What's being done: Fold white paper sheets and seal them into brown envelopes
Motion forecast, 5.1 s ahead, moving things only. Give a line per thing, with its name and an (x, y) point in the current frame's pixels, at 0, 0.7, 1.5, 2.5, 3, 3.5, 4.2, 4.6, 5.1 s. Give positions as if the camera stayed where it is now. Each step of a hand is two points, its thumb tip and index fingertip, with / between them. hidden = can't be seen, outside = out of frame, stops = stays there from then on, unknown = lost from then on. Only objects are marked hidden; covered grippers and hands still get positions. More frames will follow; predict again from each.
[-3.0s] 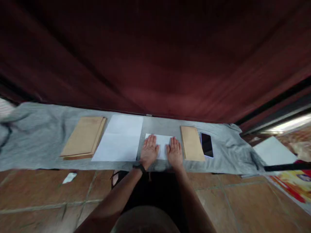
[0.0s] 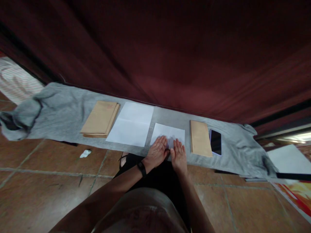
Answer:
left hand: (168, 151)/(168, 140) (165, 149)/(165, 139) (167, 143)/(170, 134) (162, 136)/(161, 127) (166, 135)/(166, 127) (161, 134)/(159, 125) (164, 151)/(163, 139) (162, 153)/(159, 140) (165, 158)/(167, 149)
right hand: (172, 151)/(174, 141) (170, 149)/(173, 140) (170, 142)/(173, 134) (176, 137)/(181, 132) (170, 134)/(173, 128) (177, 137)/(183, 131) (171, 151)/(177, 142) (175, 155)/(182, 146) (171, 157)/(173, 147)

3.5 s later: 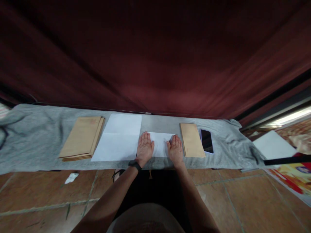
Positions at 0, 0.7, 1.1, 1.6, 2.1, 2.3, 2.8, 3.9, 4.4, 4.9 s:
left hand: (152, 143)/(148, 134) (157, 161)/(154, 149) (156, 163)/(151, 150) (159, 168)/(160, 158) (163, 151)/(163, 143) (165, 145)/(163, 137) (164, 164)/(163, 151) (155, 168)/(152, 154) (148, 153)/(147, 147) (150, 152)/(147, 154)
right hand: (168, 143)/(174, 136) (164, 159)/(169, 148) (169, 163)/(174, 152) (165, 166)/(166, 155) (165, 166)/(164, 156) (165, 166)/(164, 156) (166, 166)/(165, 156) (170, 165)/(173, 154) stops

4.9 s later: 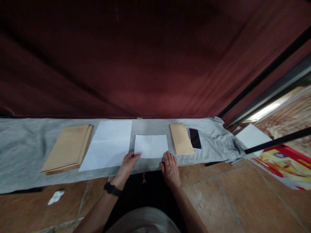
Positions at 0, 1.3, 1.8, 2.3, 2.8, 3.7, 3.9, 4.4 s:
left hand: (141, 154)/(138, 157) (139, 150)/(136, 138) (149, 158)/(150, 149) (148, 162)/(145, 151) (147, 157)/(146, 147) (144, 148)/(141, 139) (148, 149)/(147, 139) (149, 146)/(148, 138)
right hand: (163, 164)/(165, 154) (159, 159)/(154, 161) (153, 161)/(153, 151) (156, 162)/(159, 151) (158, 158)/(161, 148) (158, 148)/(162, 141) (155, 146)/(157, 139) (153, 144)/(155, 137)

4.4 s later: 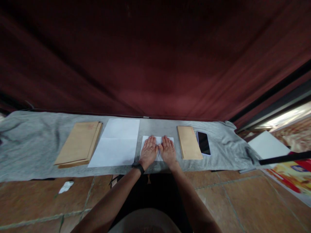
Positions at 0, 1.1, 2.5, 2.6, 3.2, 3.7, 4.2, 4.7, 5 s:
folded white paper sheet: (157, 148) (158, 148) (159, 148) (164, 144) (162, 150) (159, 150) stops
left hand: (156, 147)/(155, 138) (153, 165)/(151, 153) (151, 169)/(150, 156) (150, 166)/(148, 153) (158, 154)/(158, 149) (152, 154)/(153, 147) (144, 173)/(153, 162) (149, 167)/(154, 164) (149, 166)/(152, 165)
right hand: (160, 145)/(163, 138) (168, 163)/(173, 154) (173, 152)/(172, 152) (176, 152)/(175, 150) (161, 166)/(162, 166) (173, 165)/(170, 166) (170, 168)/(169, 170) (174, 172)/(172, 164) (171, 168)/(168, 164)

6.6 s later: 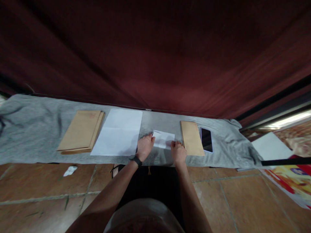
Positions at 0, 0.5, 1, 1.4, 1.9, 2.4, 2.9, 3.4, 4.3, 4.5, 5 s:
left hand: (154, 138)/(151, 139) (154, 136)/(151, 136) (155, 136)/(151, 135) (154, 135)/(151, 135) (163, 146)/(163, 138) (160, 148)/(162, 138) (153, 149)/(153, 138) (163, 148)/(163, 137) (160, 143)/(159, 133) (161, 143)/(156, 133) (157, 143)/(154, 133)
right hand: (174, 143)/(175, 147) (174, 141)/(176, 144) (174, 140)/(176, 140) (163, 145)/(164, 138) (165, 146)/(165, 138) (157, 147)/(158, 138) (165, 152)/(169, 143) (167, 154)/(171, 144) (162, 143)/(165, 135) (164, 143)/(169, 135) (168, 145)/(173, 137)

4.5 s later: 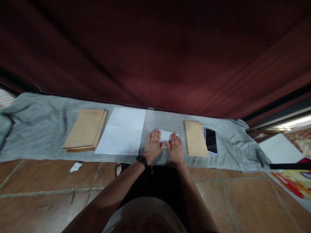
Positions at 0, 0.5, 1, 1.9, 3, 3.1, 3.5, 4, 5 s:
folded white paper sheet: (167, 140) (166, 139) (166, 140) (166, 140) (166, 139) (166, 139) (164, 138) (162, 140) (159, 145)
left hand: (164, 143)/(160, 132) (160, 143)/(157, 133) (160, 143)/(157, 133) (157, 148)/(161, 143) (164, 149)/(166, 141) (165, 149)/(166, 141) (169, 149)/(168, 141) unknown
right hand: (167, 143)/(172, 135) (171, 145)/(176, 137) (166, 152)/(171, 142) (168, 153)/(174, 144) (175, 147)/(176, 140) (176, 146)/(177, 140) (176, 144)/(175, 139) (179, 145)/(178, 139) (164, 154)/(161, 146)

